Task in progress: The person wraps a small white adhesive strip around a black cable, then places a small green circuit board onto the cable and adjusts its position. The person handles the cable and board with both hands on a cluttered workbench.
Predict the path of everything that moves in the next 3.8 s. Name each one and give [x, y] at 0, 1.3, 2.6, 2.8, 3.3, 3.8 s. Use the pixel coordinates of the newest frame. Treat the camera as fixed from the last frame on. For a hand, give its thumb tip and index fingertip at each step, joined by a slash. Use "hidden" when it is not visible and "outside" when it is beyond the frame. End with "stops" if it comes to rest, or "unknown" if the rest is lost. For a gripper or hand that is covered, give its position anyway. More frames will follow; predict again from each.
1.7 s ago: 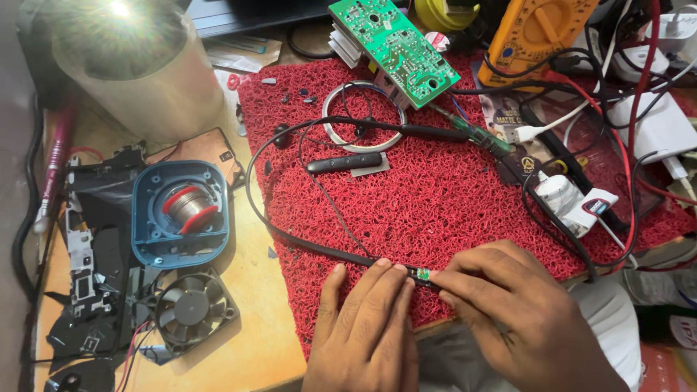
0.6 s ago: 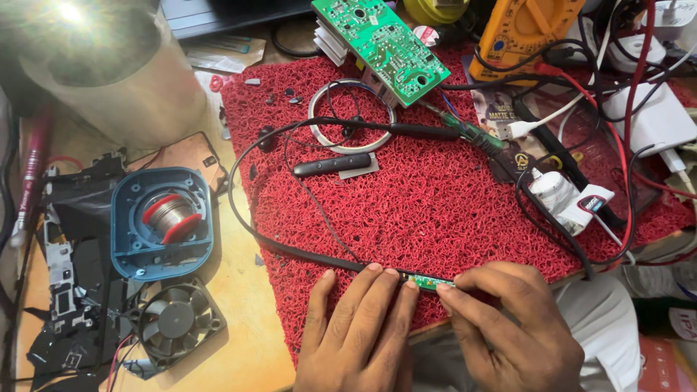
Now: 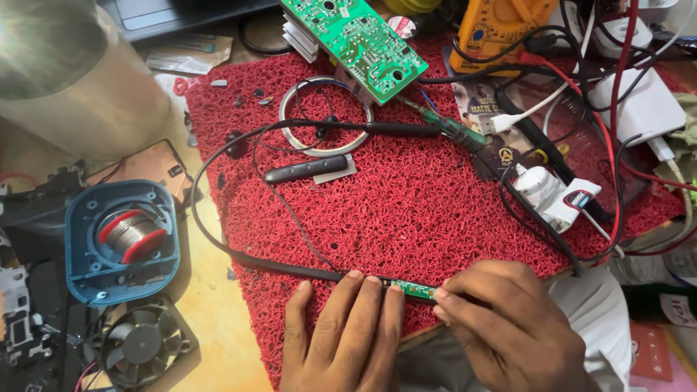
small green circuit board: [415, 290] [406, 290] [416, 290] [413, 291] [411, 289] [402, 297]
black neckband earphone cable: [272, 267] [278, 264] [276, 266] [276, 270] [271, 269] [261, 284]
left hand: [384, 321]/[389, 286] [371, 315]/[381, 281] [373, 330]/[380, 289] [376, 331]/[378, 294] [383, 342]/[387, 290] [397, 339]/[389, 297]
right hand: [435, 308]/[444, 294] [427, 309]/[422, 287] [431, 304]/[436, 275] [425, 302]/[429, 279] [423, 303]/[428, 284] [423, 335]/[425, 301]

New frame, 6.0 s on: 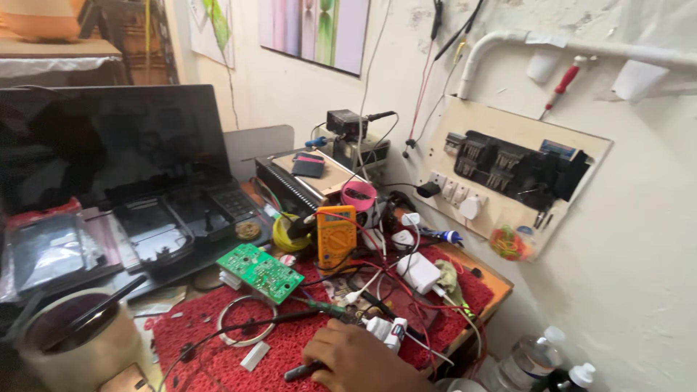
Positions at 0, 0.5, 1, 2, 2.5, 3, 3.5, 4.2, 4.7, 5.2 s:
black oblong plastic button cover: [307, 370] [320, 356] [323, 348] outside outside [371, 344] [362, 355] [342, 360] [337, 359] [317, 391]
black neckband earphone cable: [207, 339] [207, 339] [207, 339] outside outside outside outside outside outside outside
right hand: [316, 384]/[313, 363] [323, 367]/[323, 350] [324, 359]/[319, 342] outside/[326, 381] outside/[326, 377] [371, 354]/[364, 334] [354, 370]/[349, 349] [358, 358]/[334, 351] [334, 368]/[328, 344] outside/[309, 378]

